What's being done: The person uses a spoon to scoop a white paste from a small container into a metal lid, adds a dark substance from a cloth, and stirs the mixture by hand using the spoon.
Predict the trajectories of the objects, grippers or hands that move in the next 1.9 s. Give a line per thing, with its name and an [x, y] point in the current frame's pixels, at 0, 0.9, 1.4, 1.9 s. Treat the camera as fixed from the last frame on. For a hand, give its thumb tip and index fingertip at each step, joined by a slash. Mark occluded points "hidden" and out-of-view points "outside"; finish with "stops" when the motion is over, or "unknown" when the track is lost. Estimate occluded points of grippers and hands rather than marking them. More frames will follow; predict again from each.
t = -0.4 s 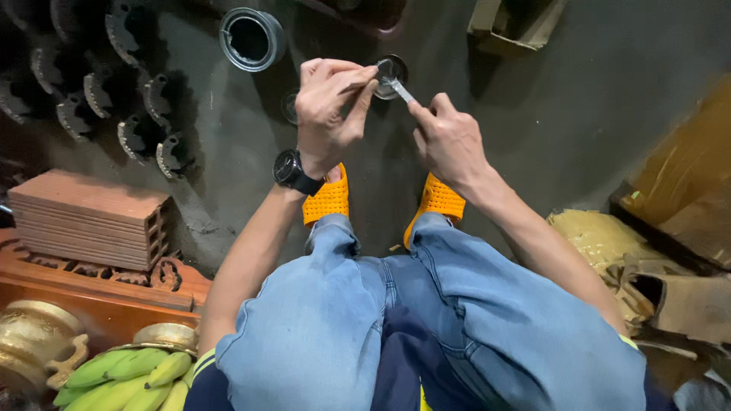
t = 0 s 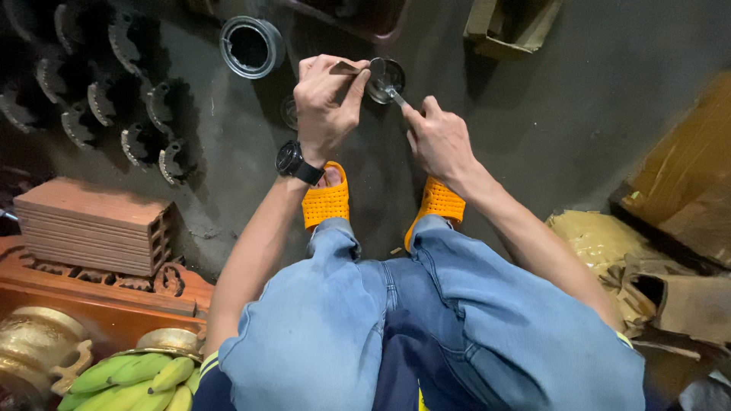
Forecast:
metal spoon: [362, 69] [368, 55] [367, 59] [379, 64]
flat metal scraper tool: [399, 99] [400, 94] [397, 86] [393, 82]
left hand: [367, 74]/[370, 69] [379, 60]/[376, 70] [379, 64]/[377, 70] [388, 66]/[382, 80]
right hand: [412, 131]/[406, 107] [409, 114]/[413, 113] stops

